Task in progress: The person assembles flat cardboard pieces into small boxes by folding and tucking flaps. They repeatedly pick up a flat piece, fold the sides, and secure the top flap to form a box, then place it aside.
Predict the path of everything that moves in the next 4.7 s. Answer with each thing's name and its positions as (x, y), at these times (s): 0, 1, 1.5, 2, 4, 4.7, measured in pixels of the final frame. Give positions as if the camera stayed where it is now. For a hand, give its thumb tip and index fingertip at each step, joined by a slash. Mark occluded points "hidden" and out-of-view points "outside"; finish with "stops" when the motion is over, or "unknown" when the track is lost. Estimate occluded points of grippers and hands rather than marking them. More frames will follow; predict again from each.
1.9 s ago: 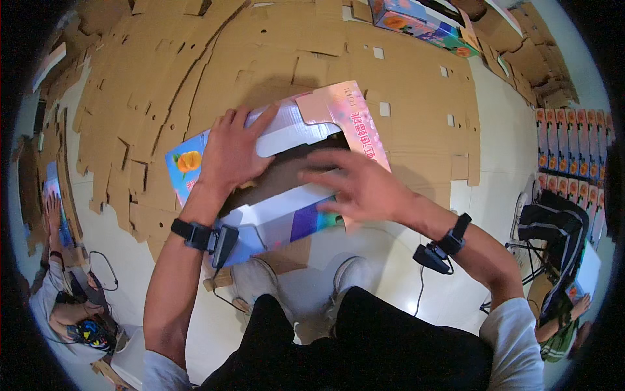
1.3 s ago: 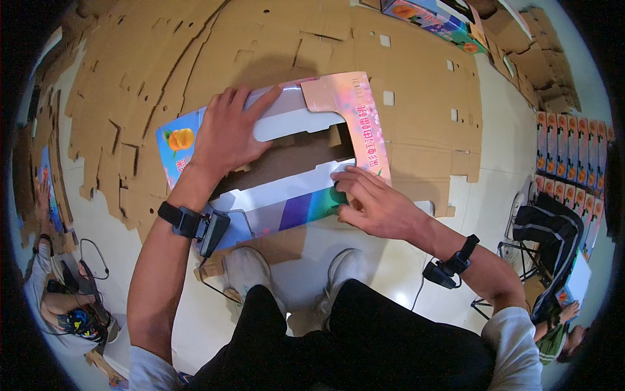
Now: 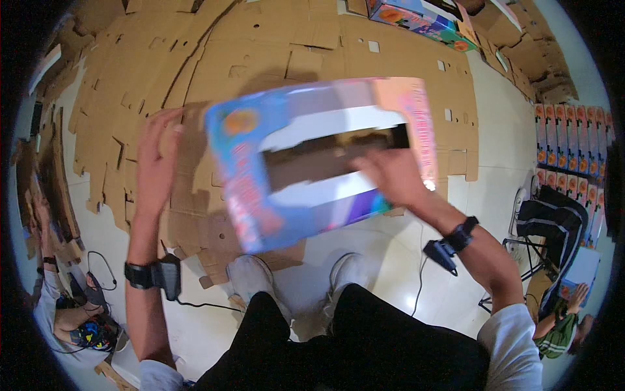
colorful printed cardboard peach box: (327, 159) (518, 149) stops
colorful printed cardboard peach box: (135, 98) (118, 114) (169, 137) (181, 148) (269, 141) (266, 144)
left hand: (179, 134)/(178, 115) (129, 188)/(131, 182) (256, 238)/(271, 238) (128, 227)/(119, 226) (228, 223)/(243, 187) (223, 255)/(230, 216)
right hand: (357, 169)/(360, 169) (448, 160)/(452, 164) (431, 144)/(433, 146) (275, 184)/(281, 186) (347, 206)/(336, 182) (398, 217)/(392, 184)

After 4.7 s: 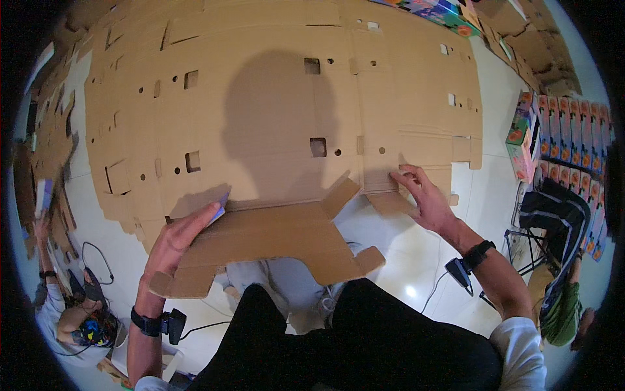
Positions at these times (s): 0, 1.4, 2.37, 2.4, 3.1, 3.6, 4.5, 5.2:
colorful printed cardboard peach box: (254, 127) (261, 135) (289, 138) (291, 138) (287, 122) (289, 123) (298, 120) (302, 117)
left hand: (212, 246)/(219, 205) (158, 232)/(159, 207) (230, 237)/(246, 228) (226, 239)/(242, 229) (243, 199)/(216, 177) (241, 202)/(214, 172) (219, 171)/(217, 174) (223, 163)/(220, 169)
right hand: (397, 205)/(391, 170) (328, 215)/(314, 202) (350, 203)/(336, 188) (354, 201)/(340, 186) (352, 164)/(347, 139) (369, 172)/(369, 165) (352, 170)/(360, 156) (325, 166)/(312, 143)

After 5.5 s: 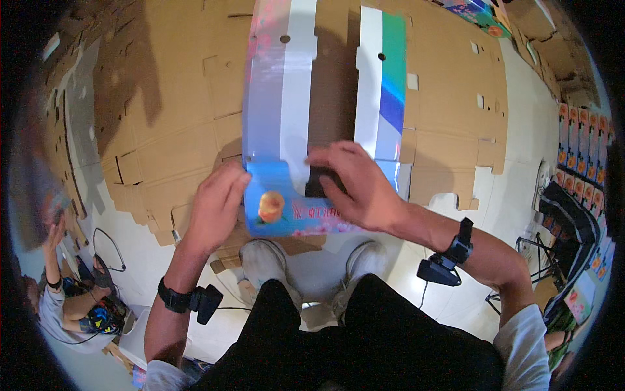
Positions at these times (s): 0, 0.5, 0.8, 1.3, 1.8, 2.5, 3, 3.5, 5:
colorful printed cardboard peach box: (330, 119) (333, 125) (340, 129) (324, 161) (334, 156) (345, 146) (327, 140) (318, 139) (319, 163)
left hand: (246, 177)/(238, 182) (266, 176)/(251, 159) (280, 204)/(259, 159) (282, 85)/(260, 52) (312, 79)/(282, 73) (326, 88)/(313, 47) (412, 386)/(466, 362) (168, 87)/(174, 78) (231, 77)/(238, 66)
right hand: (325, 184)/(312, 162) (352, 165)/(352, 136) (379, 111)/(410, 82) (381, 63)/(389, 63) (419, 63)/(399, 63) (428, 20)/(399, 26) (363, 21)/(349, 20) (359, 19)/(344, 15) (366, 59)/(360, 54)

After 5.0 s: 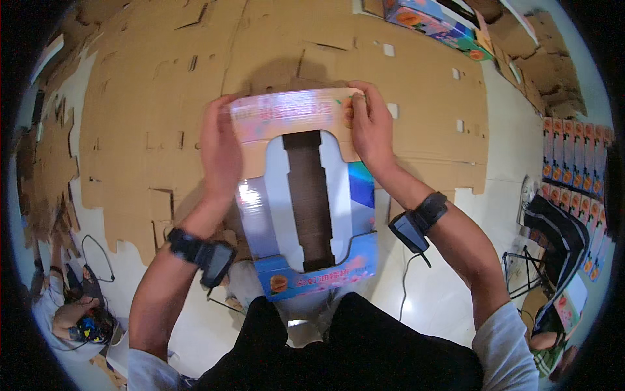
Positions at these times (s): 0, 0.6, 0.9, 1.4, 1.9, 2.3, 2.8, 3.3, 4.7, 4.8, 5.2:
colorful printed cardboard peach box: (308, 194) (306, 193) (306, 194) (455, 139) (526, 142) stops
colorful printed cardboard peach box: (146, 142) (146, 142) (146, 142) (146, 142) (149, 133) (150, 133) (196, 135) (214, 117) (264, 154) (266, 156) (275, 158)
left hand: (228, 110)/(235, 99) (253, 124)/(256, 92) (249, 131)/(244, 95) (170, 204)/(162, 177) (141, 198)/(120, 206) (104, 218)/(90, 216) (239, 247)/(254, 227) (182, 216)/(158, 198) (221, 244)/(236, 228) (223, 245)/(236, 229) (233, 244)/(242, 228)
right hand: (354, 93)/(349, 88) (346, 102)/(354, 90) (359, 120)/(365, 88) (529, 152)/(522, 140) (453, 195)/(456, 199) (444, 159)/(445, 163) (371, 137)/(367, 136) (284, 123)/(294, 107) (373, 214)/(369, 197) (372, 218)/(373, 209) (358, 228)/(353, 220)

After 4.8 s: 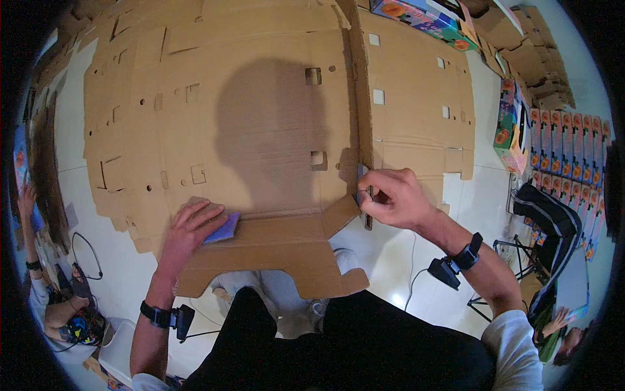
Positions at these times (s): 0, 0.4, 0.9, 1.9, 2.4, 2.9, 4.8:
colorful printed cardboard peach box: (256, 132) (265, 133) (262, 137) (339, 119) (404, 66) (223, 140) (257, 138)
left hand: (211, 236)/(225, 218) (221, 234)/(231, 217) (202, 226)/(203, 208) (227, 260)/(235, 236) (257, 229)/(260, 176) (164, 221)/(154, 211) (225, 229)/(195, 189)
right hand: (365, 201)/(365, 191) (350, 210)/(345, 202) (320, 206)/(309, 170) (483, 164)/(470, 138) (529, 144)/(524, 121) (328, 182)/(338, 134) (346, 180)/(345, 167)

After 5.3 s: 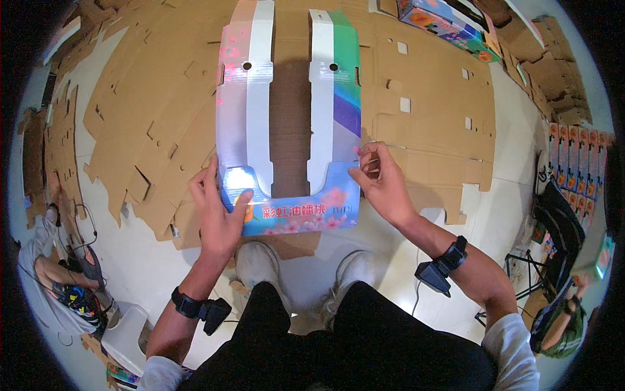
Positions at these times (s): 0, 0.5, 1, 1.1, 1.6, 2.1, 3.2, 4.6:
colorful printed cardboard peach box: (290, 127) (309, 159) (319, 154) (318, 159) (318, 172) (315, 170) (318, 176) (320, 173)
left hand: (246, 196)/(212, 159) (256, 220)/(238, 194) (287, 100)/(268, 65) (295, 97)/(276, 64) (292, 99)/(278, 74) (229, 75)/(238, 73) (254, 82)/(266, 77) (237, 103)/(237, 88)
right hand: (352, 171)/(360, 152) (375, 197)/(378, 192) (348, 83)/(356, 59) (335, 84)/(346, 64) (345, 84)/(352, 76) (372, 61)/(368, 61) (380, 84)/(367, 78) (367, 95)/(379, 75)

